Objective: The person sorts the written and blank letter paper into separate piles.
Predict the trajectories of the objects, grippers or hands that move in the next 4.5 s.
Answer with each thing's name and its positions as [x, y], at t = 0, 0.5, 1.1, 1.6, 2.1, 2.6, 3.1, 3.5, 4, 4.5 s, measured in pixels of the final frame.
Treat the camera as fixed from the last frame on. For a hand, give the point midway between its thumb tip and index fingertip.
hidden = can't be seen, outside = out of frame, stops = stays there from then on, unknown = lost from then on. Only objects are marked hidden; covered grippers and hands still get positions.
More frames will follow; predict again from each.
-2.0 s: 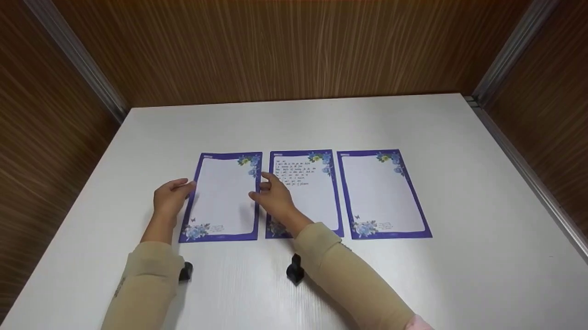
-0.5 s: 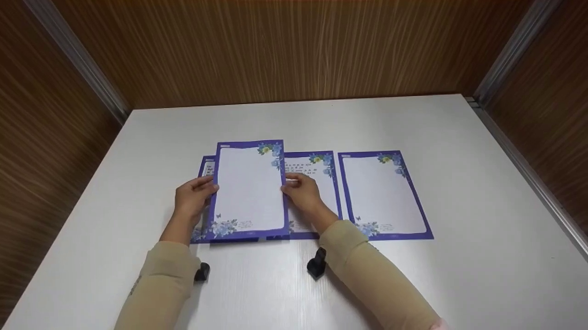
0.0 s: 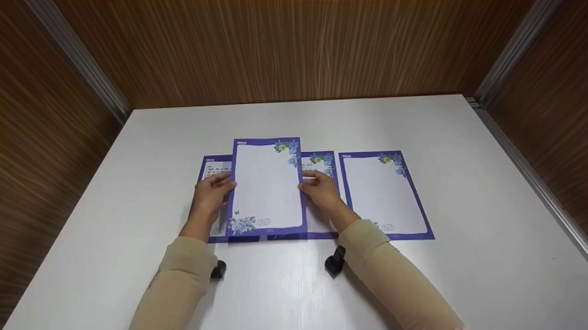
blank purple-bordered letter paper: [267, 185] [283, 185] [308, 184] [326, 184] [344, 182] [361, 182] [375, 184] [381, 187] [382, 193] [382, 193]
left hand: [238, 176] [255, 175] [280, 173] [297, 172] [314, 172] [332, 173] [344, 173] [350, 178] [351, 185] [351, 185]
right hand: [305, 178] [321, 177] [346, 175] [363, 174] [379, 173] [397, 173] [410, 176] [416, 177] [419, 178] [420, 180]

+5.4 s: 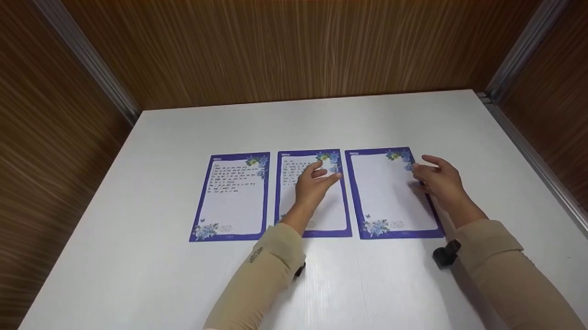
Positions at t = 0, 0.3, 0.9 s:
left hand: [336, 166] [324, 164] [288, 164]
right hand: [423, 158] [417, 154] [384, 154]

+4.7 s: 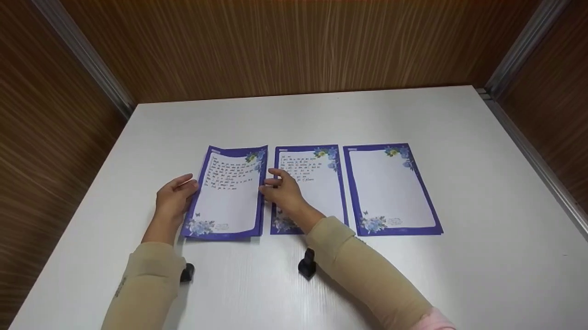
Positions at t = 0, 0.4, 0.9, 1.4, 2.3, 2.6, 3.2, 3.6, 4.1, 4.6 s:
letter paper with long handwritten text: [231, 192] [238, 192] [247, 183] [265, 181] [295, 180] [299, 180] [308, 186] stops
left hand: [201, 178] [208, 180] [218, 177] [235, 173] [265, 172] [270, 172] [277, 173] [275, 175] [275, 173] [260, 162]
right hand: [269, 177] [276, 178] [287, 176] [304, 174] [333, 170] [338, 169] [347, 170] [349, 170] [348, 167] [338, 160]

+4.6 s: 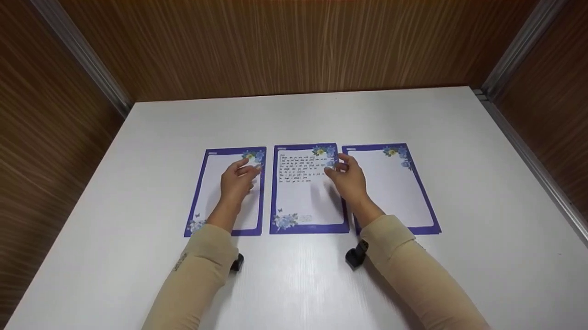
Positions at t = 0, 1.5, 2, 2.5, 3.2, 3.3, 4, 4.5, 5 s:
blank purple-bordered letter paper: [216, 190] [216, 190] [216, 190] [216, 190] [228, 190] [228, 190] [228, 192] [243, 191] [260, 182]
left hand: [259, 161] [201, 171] [199, 174] [199, 175] [200, 176] [200, 176] [205, 175] [218, 176] [235, 171]
right hand: [337, 160] [275, 171] [266, 176] [265, 177] [265, 176] [265, 176] [270, 173] [282, 173] [301, 170]

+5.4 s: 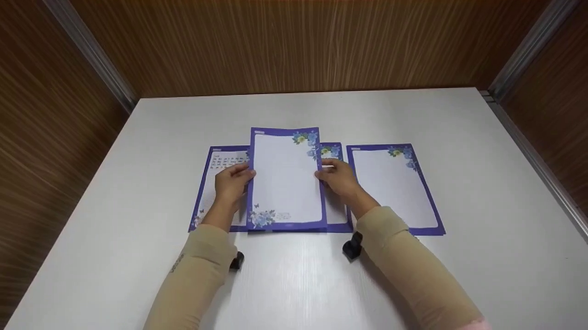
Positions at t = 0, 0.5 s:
blank purple-bordered letter paper: [286, 178] [312, 177]
left hand: [258, 166] [283, 165]
right hand: [322, 166] [347, 165]

